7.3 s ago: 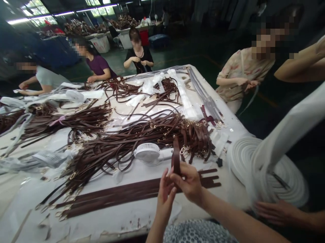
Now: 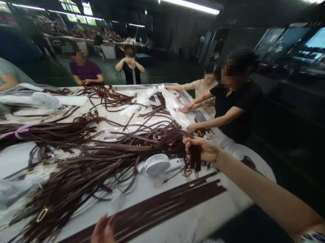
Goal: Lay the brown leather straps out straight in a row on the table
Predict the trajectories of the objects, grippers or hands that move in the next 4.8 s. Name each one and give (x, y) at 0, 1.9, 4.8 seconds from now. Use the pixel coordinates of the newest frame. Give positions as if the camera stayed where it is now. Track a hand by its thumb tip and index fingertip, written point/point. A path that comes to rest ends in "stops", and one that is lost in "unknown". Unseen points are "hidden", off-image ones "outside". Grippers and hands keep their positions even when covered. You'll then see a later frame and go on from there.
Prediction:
pair of brown leather straps with gold clasps: (194, 155) (244, 183) outside

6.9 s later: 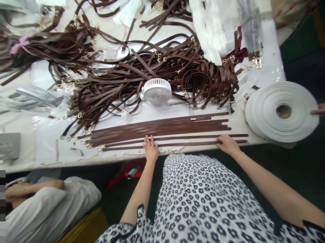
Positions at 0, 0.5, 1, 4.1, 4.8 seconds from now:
pair of brown leather straps with gold clasps: (175, 141) (167, 139) (158, 138) (165, 142) (172, 141)
left hand: (157, 144)/(151, 136) (170, 142)/(157, 134) (161, 138)/(157, 130) (118, 143)/(107, 143) (133, 152)/(130, 146)
right hand: (217, 144)/(216, 142) (217, 139)/(225, 137) (220, 124)/(223, 125) (209, 137)/(211, 136) (214, 142)/(212, 137)

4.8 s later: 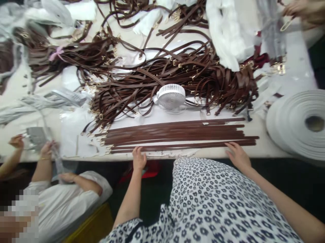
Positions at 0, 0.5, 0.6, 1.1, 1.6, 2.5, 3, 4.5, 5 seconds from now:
pair of brown leather straps with gold clasps: (183, 145) (182, 145) (179, 145) (166, 144) (172, 139) stops
pair of brown leather straps with gold clasps: hidden hidden hidden hidden hidden (207, 86) (228, 118) (183, 147) (174, 150)
left hand: (143, 152)/(140, 147) (142, 149)/(142, 150) (141, 149)/(140, 150) (150, 143)/(140, 140) (161, 136)/(154, 131) (202, 122)/(199, 121) (223, 129)/(215, 121) (99, 139)/(101, 140) unknown
right hand: (226, 150)/(224, 143) (227, 150)/(223, 144) (227, 150)/(223, 144) (219, 146)/(225, 136) (212, 119)/(212, 119) (199, 84)/(197, 88) (233, 120)/(230, 116) (279, 134)/(274, 133) (260, 142)/(254, 141)

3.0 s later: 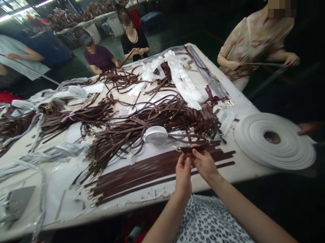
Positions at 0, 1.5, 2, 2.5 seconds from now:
pair of brown leather straps with gold clasps: (192, 148) (172, 181) (172, 188) (166, 184)
left hand: (189, 158)/(187, 152) (95, 187)/(97, 187) unknown
right hand: (193, 150)/(193, 147) (249, 153)/(245, 152) (246, 163)/(241, 163) (244, 168)/(244, 170)

